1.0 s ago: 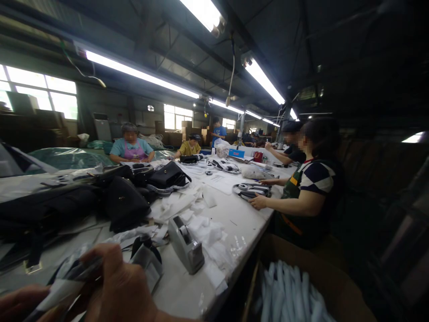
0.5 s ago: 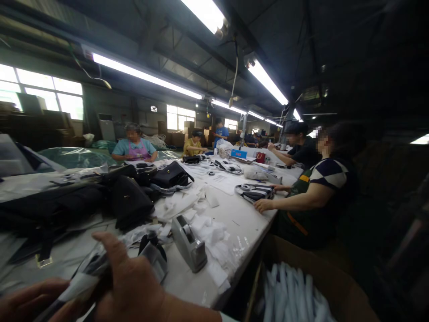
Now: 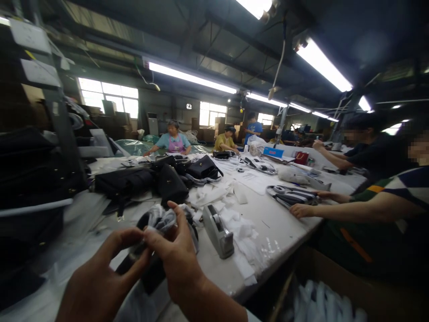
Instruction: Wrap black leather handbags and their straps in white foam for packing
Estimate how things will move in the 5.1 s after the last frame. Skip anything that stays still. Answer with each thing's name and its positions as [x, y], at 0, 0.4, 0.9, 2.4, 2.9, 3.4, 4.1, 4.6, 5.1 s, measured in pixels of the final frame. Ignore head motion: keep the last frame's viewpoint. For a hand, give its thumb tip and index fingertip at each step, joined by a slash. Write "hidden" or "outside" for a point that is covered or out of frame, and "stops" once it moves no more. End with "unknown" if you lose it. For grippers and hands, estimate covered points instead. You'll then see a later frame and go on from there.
black handbag wrapped in white foam: [158, 250] [136, 289] [138, 273] stops
brown hang tag with string: hidden hidden hidden hidden outside outside outside outside [52, 320]
left hand: [151, 247]/[139, 235] [137, 227]/[144, 221] [58, 286]/[96, 267] outside outside outside outside [40, 320]/[55, 305] [89, 270]/[98, 254]
right hand: [147, 229]/[170, 204] [168, 220]/[175, 200] [181, 263]/[180, 258] unknown

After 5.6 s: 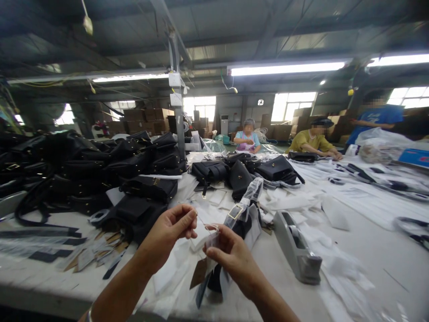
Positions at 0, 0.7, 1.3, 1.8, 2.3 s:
black handbag wrapped in white foam: [241, 228] [241, 228] [241, 228] [241, 228] [231, 239]
brown hang tag with string: [200, 271] [220, 265] [232, 265] [262, 268] [250, 260]
left hand: [198, 212]/[196, 218] [194, 208]/[192, 211] [234, 237]/[235, 243] [224, 216]/[225, 217] [229, 231]/[230, 233]
right hand: [205, 251]/[206, 229] [217, 257]/[216, 240] [229, 275]/[229, 237] [241, 230]/[240, 240] [227, 230]/[223, 235]

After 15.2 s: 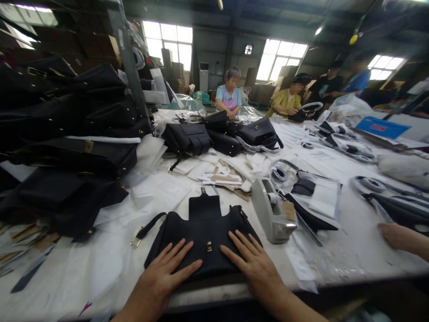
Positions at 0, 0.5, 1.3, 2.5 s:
black leather handbag with gold clasp: [204, 243] [201, 243] [201, 251] [202, 233]
left hand: [174, 274]/[200, 263] [194, 279]/[204, 254] [203, 271]/[207, 262] unknown
right hand: [243, 264]/[223, 250] [215, 241]/[205, 225] [217, 258]/[209, 236] [169, 169]/[168, 167]

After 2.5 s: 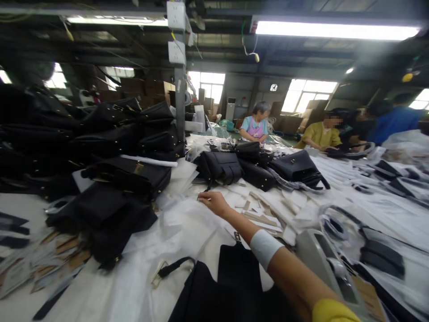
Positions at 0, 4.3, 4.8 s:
black leather handbag with gold clasp: [231, 295] hidden outside

